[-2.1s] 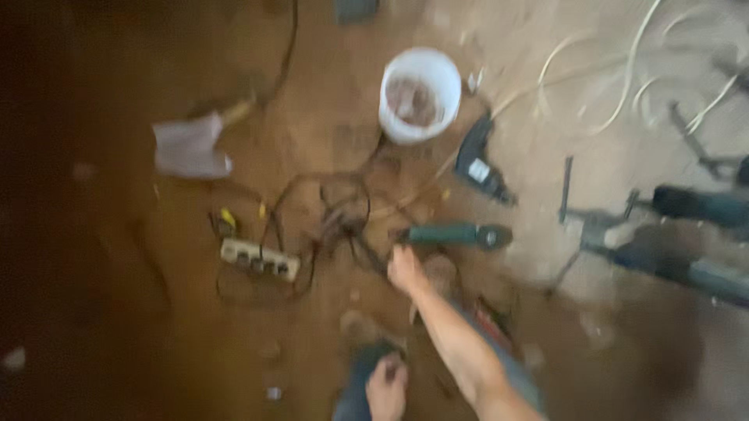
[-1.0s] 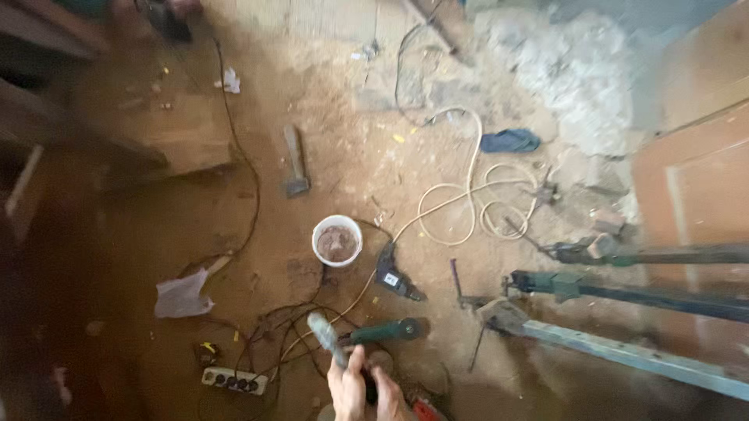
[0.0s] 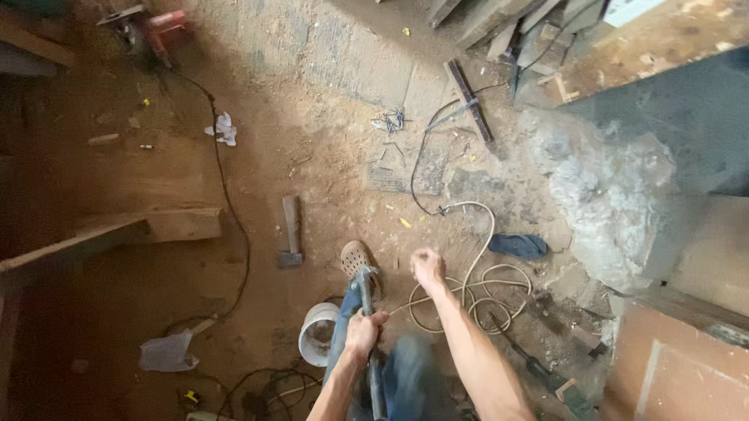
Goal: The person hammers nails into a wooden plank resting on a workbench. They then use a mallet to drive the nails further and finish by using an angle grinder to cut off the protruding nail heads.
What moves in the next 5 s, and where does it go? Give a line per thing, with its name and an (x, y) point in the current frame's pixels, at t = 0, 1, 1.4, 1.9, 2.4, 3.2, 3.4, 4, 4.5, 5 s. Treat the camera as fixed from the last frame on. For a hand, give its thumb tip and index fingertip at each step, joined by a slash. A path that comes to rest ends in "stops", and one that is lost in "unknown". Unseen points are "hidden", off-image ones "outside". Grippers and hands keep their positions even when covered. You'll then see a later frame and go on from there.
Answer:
claw hammer: (371, 339) (393, 220) (394, 209) (389, 218) (367, 214) outside outside outside outside outside
left hand: (384, 312)/(381, 319) (403, 214)/(400, 216) (403, 203)/(401, 206) (396, 209)/(395, 213) (391, 209)/(389, 214) outside outside outside outside outside
right hand: (413, 253)/(412, 253) (390, 132)/(393, 134) (382, 135)/(387, 134) (387, 147)/(390, 149) (353, 223)/(354, 225) outside outside outside outside outside

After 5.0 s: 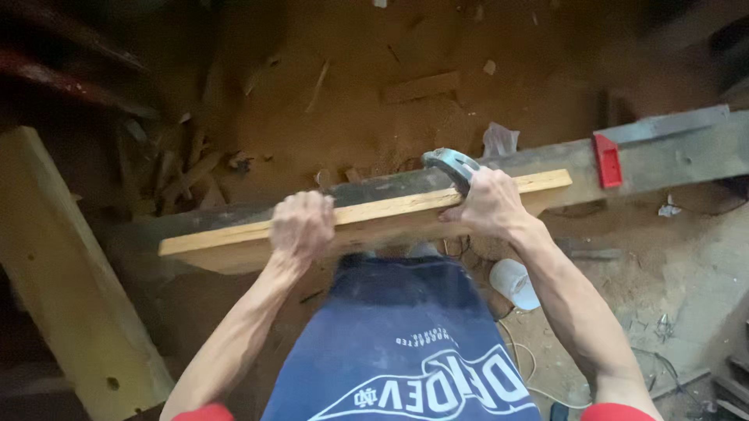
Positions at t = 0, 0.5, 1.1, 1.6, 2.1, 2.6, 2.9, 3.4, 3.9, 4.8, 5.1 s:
claw hammer: (465, 181) (460, 175) (466, 189) (491, 185) (498, 193) (566, 242) (571, 257) (557, 256) (537, 245) (537, 250) (530, 244)
light brown wooden plank: (369, 222) (342, 185) (357, 181) (357, 199) (352, 203) (361, 197) stops
steel nail: hidden hidden hidden (498, 197) (513, 210) (501, 192) (506, 198) (505, 202) (509, 201) (498, 210) (492, 204)
left hand: (327, 198)/(315, 213) (358, 166)/(355, 173) (427, 161)/(423, 159) (409, 164)/(413, 159) (460, 195)/(459, 185) (457, 178)/(456, 171) (458, 177)/(458, 169) (457, 182)/(459, 176) (462, 184)/(466, 178) (457, 182)/(459, 180) (461, 188)/(459, 185)
right hand: (443, 220)/(462, 180) (434, 193)/(451, 172) (430, 186)/(432, 149) (470, 171)/(478, 173) (474, 185)/(482, 186) (546, 208)/(542, 189) (562, 239)/(560, 216) (544, 237)/(545, 205) (523, 229)/(530, 197) (524, 231)/(529, 204) (521, 229)/(525, 199)

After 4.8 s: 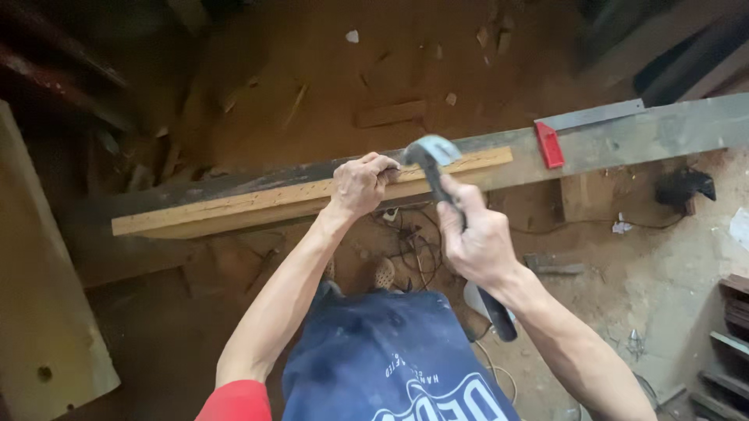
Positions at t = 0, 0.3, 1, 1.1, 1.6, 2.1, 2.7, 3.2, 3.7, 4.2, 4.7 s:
claw hammer: (458, 220) (451, 214) (462, 214) (495, 199) (549, 142) (558, 155) (456, 159) (437, 153) (416, 146) (443, 166) (429, 189)
light brown wooden plank: (312, 196) (315, 193) (315, 188) (312, 192) (312, 188) (309, 183) (321, 176) (319, 170) (286, 167) (321, 183) (378, 195)
steel nail: (397, 171) (391, 166) (391, 166) (391, 166) (391, 165) (388, 164) (368, 186) (311, 218) stops
steel nail: hidden hidden hidden hidden hidden hidden hidden hidden hidden (164, 171) (259, 178)
left hand: (394, 165)/(396, 162) (398, 170)/(397, 167) (392, 168)/(399, 169) (390, 166)/(399, 169) (392, 161)/(397, 161) (393, 156)/(397, 156) (404, 161)/(402, 145) (280, 207)/(271, 180) (279, 229)/(248, 201) (169, 173)/(169, 164) (264, 179)/(264, 174)
right hand: (445, 202)/(448, 175) (442, 200)/(444, 171) (441, 195)/(444, 165) (477, 183)/(485, 155) (537, 174)/(550, 146) (517, 186)/(533, 147) (435, 134)/(451, 130) (420, 132)/(432, 132) (398, 129)/(411, 127) (425, 144)/(438, 142) (415, 186)/(424, 171)

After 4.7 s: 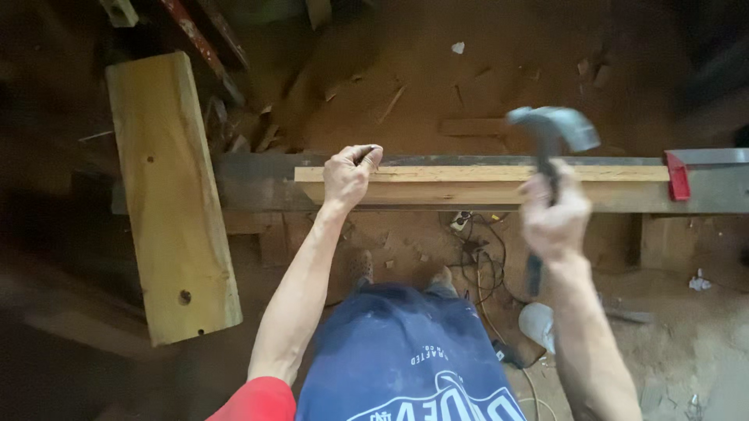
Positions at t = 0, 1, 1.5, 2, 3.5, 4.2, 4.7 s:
claw hammer: (544, 181) (466, 203) (466, 203) (432, 186) (465, 162) (445, 209) (424, 193)
light brown wooden plank: (480, 184) (473, 173) (473, 171) (469, 171) (466, 167) (477, 176) (474, 170)
left hand: (379, 151)/(376, 148) (379, 157)/(378, 154) (383, 155)/(380, 151) (379, 160)/(381, 155) (384, 153)/(381, 151) (387, 173)/(382, 139) (382, 157)/(381, 156)
right hand: (533, 176)/(539, 166) (451, 195)/(457, 167) (451, 194)/(458, 165) (424, 186)/(428, 154) (457, 177)/(466, 143) (431, 195)/(434, 167) (416, 188)/(415, 159)

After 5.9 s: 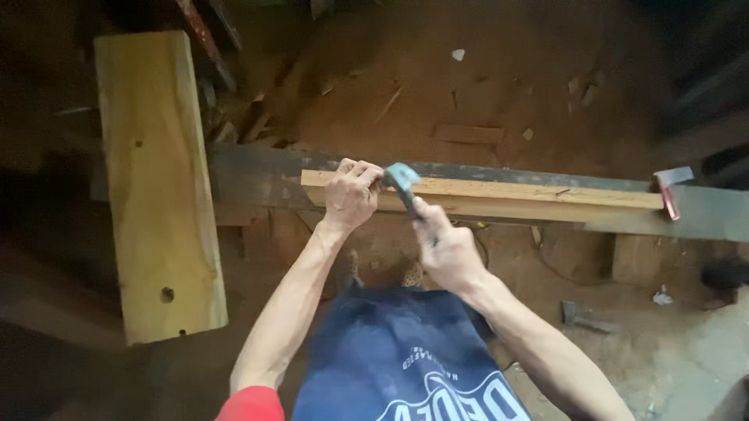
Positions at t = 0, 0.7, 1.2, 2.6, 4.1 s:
claw hammer: (426, 227) (433, 227) (423, 229) (583, 249) hidden
light brown wooden plank: (480, 196) (485, 202) (471, 204) (481, 196) (462, 319)
left hand: (383, 180)/(385, 178) (367, 186)/(373, 173) (374, 194)/(370, 177) (445, 211)/(429, 184) (423, 339)/(430, 328)
right hand: (416, 219)/(415, 195) (425, 236)/(432, 213) (418, 227)/(423, 201) (555, 230)/(561, 212) (429, 365)/(426, 362)

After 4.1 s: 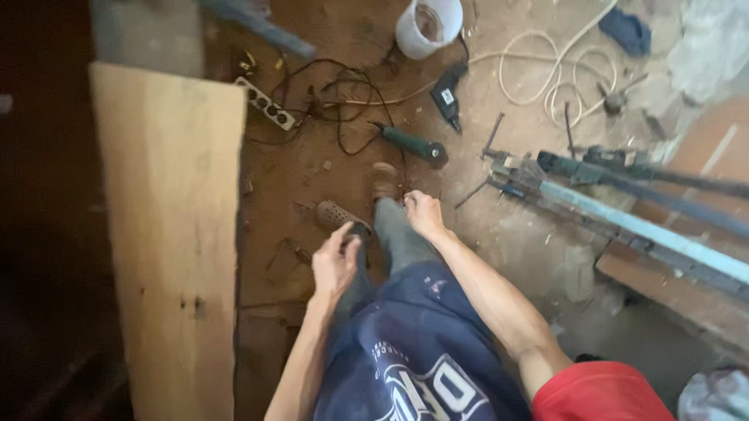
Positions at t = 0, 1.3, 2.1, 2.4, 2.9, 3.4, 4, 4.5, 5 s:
light brown wooden plank: (170, 246) (170, 246) (170, 246) (170, 246) (170, 246) (170, 246) (237, 257) (234, 286) (183, 374)
teal angle grinder: (413, 145) (450, 115) (279, 268) (257, 257) (244, 210) (184, 217) (287, 144) (300, 158) (280, 210)
left hand: (359, 243)/(350, 225) (418, 180)/(400, 174) (374, 345)/(331, 296) (350, 348)/(309, 295) (326, 291)/(310, 251) (301, 279)/(273, 247) (224, 254)/(185, 251) (237, 278)/(203, 288) (197, 325)/(150, 355)
right hand: (407, 200)/(404, 198) (442, 121)/(437, 124) (292, 334)/(264, 301) (242, 297)/(240, 278) (223, 251)/(221, 232) (169, 260)/(171, 241) (258, 177)/(264, 165) (273, 205)/(275, 177) (263, 278)/(247, 226)

